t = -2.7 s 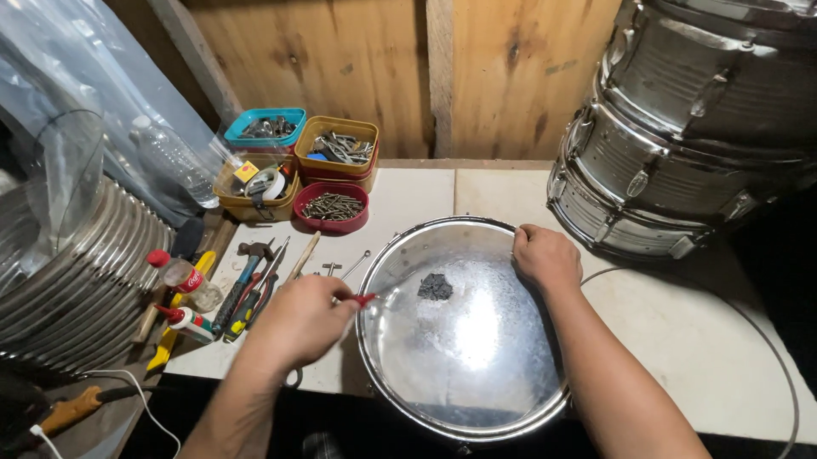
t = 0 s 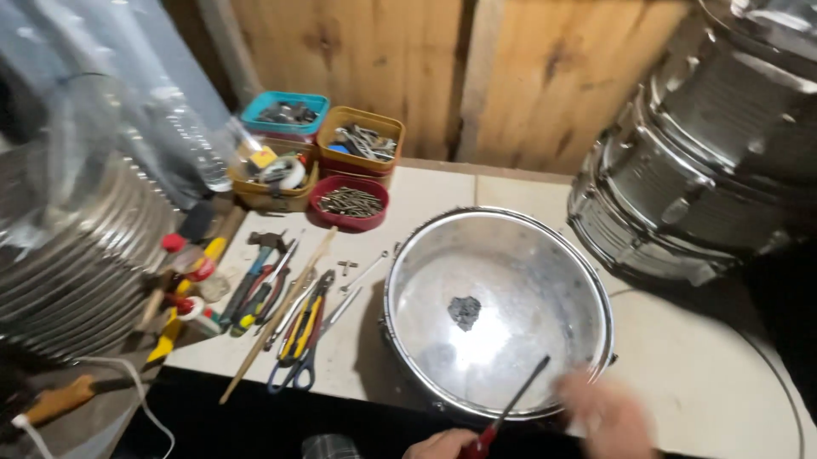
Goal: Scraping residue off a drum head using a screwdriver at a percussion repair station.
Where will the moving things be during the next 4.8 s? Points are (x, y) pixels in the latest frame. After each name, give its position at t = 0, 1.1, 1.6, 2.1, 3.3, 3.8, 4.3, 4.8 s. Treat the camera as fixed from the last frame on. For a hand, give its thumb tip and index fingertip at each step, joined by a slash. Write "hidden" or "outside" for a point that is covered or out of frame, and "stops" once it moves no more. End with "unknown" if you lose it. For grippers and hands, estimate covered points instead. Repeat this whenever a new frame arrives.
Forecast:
red-handled screwdriver: (506, 412) (526, 372) (515, 355) (516, 347) (510, 355) (505, 354) (511, 359) (507, 354)
chrome snare drum with clear head: (497, 315) (486, 303) stops
left hand: (486, 439)/(493, 425) (413, 235)/(400, 220) stops
right hand: (564, 378)/(553, 374) (552, 407)/(544, 374) (546, 389)/(528, 357) (542, 375)/(530, 347) (539, 392)/(524, 361) (531, 384)/(516, 356) (531, 395)/(524, 364) (528, 384)/(519, 357)

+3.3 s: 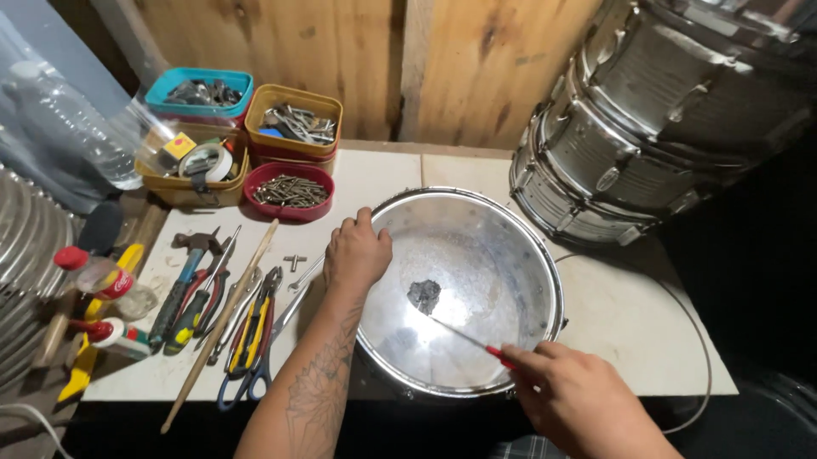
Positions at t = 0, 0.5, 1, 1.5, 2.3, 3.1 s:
red-handled screwdriver: (486, 348) (482, 348) (488, 353) (484, 348) (486, 315) (486, 339)
right hand: (517, 383)/(500, 354) (508, 376)/(492, 349) (508, 386)/(500, 356) (506, 377)/(495, 350) (516, 339)/(497, 323) (517, 363)/(499, 343)

